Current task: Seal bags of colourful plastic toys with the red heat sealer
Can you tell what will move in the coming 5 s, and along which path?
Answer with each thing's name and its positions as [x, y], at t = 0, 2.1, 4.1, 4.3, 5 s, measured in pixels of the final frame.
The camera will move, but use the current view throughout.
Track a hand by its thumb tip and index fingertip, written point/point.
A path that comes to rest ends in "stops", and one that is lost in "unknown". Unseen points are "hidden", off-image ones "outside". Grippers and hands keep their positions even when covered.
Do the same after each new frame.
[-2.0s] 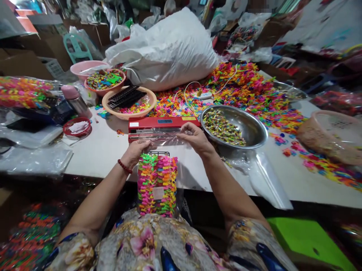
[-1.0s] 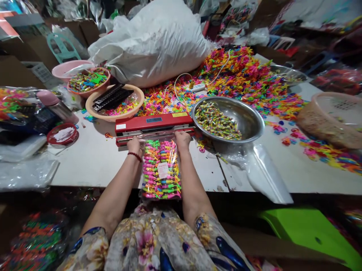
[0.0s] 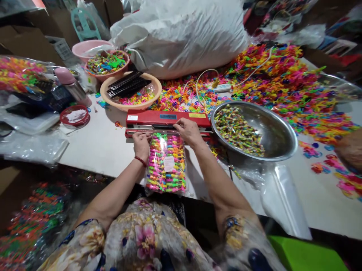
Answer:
clear bag of colourful plastic toys: [166, 162] [166, 163] [62, 155] stops
clear bag of colourful plastic toys: hidden hidden [60, 204] [46, 239] hidden
right hand: [175, 126]/[176, 127] [174, 168]/[177, 167] unknown

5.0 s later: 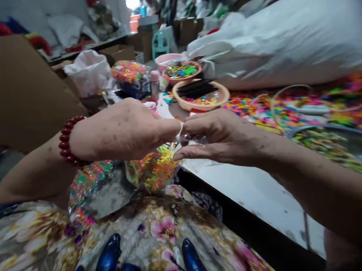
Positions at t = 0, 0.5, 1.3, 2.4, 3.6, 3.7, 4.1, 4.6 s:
clear bag of colourful plastic toys: [154, 166] [246, 169] [241, 164] [214, 172] [218, 164] stops
left hand: [168, 140]/[160, 146] [211, 138]/[199, 137] [249, 124]/[241, 127] [209, 130]/[208, 137] [213, 134]/[205, 130] unknown
right hand: [174, 157]/[179, 152] [306, 139]/[342, 154] [290, 149]/[271, 142] [256, 145]/[252, 150] [246, 133]/[246, 134] [241, 135]/[242, 136] [237, 140]/[240, 143] [236, 140]/[241, 142]

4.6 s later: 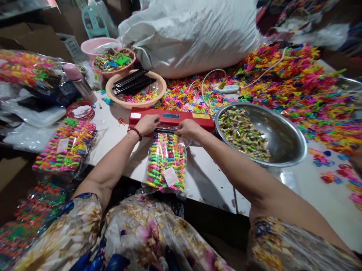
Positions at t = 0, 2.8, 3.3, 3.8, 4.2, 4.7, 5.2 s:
clear bag of colourful plastic toys: [166, 161] [98, 155] stops
clear bag of colourful plastic toys: hidden hidden outside hidden [151, 194] [148, 193] [154, 184]
crumpled clear plastic offcuts: hidden hidden hidden hidden [193, 201] [198, 174] [204, 169]

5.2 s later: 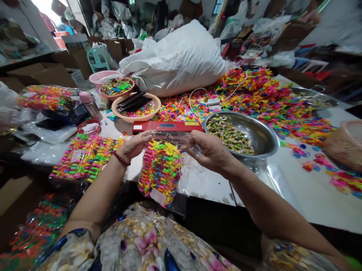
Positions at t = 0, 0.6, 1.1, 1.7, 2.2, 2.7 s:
clear bag of colourful plastic toys: [160, 171] [170, 178] [177, 173] [177, 173] [173, 170] [173, 177]
crumpled clear plastic offcuts: [193, 152] [204, 184] [206, 173] [208, 165] [203, 169] [204, 165]
left hand: [152, 136]/[158, 134] [176, 140]/[178, 141] [167, 132]/[168, 138] [161, 151]/[167, 137] [163, 134]/[163, 140] [161, 131]/[162, 140]
right hand: [184, 146]/[191, 149] [187, 158]/[198, 161] unknown

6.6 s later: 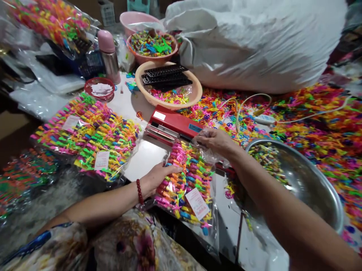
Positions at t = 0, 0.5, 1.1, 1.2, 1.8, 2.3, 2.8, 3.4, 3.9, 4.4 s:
clear bag of colourful plastic toys: [186, 184] [185, 181] [185, 186] [185, 187] [184, 185] [176, 202] [175, 220] [171, 213] [171, 216] [171, 190]
crumpled clear plastic offcuts: [215, 156] [212, 154] [204, 154] [204, 154] [199, 153] [248, 171] [233, 231] [318, 258] outside outside
left hand: [183, 169]/[184, 167] [181, 166]/[183, 166] [182, 170]/[180, 166] [182, 171]/[180, 166] [180, 173]/[178, 167] [170, 198]/[171, 182] [158, 220]/[169, 190] [159, 215]/[166, 188] [162, 216]/[168, 189] [161, 189]/[166, 182]
right hand: [194, 138]/[198, 142] [190, 142]/[194, 142] [186, 146]/[192, 145] [188, 145]/[192, 145] [189, 145]/[190, 145] [231, 148]/[231, 151] [225, 192]/[208, 191] [340, 231]/[329, 217] outside outside

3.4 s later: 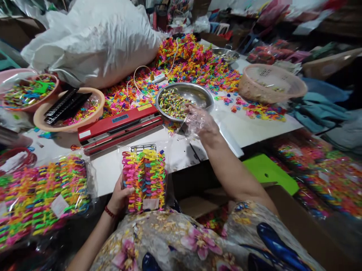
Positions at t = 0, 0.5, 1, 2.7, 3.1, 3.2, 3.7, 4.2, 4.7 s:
clear bag of colourful plastic toys: [144, 180] [144, 181] [133, 168] hidden [149, 165] [155, 164] [260, 197] outside outside
crumpled clear plastic offcuts: [195, 124] [205, 121] [234, 145] hidden hidden hidden hidden hidden hidden
left hand: [134, 188]/[131, 171] [134, 187]/[133, 170] [122, 174]/[128, 168] unknown
right hand: [186, 107]/[184, 106] [202, 98]/[200, 97] [231, 121]/[226, 129] unknown

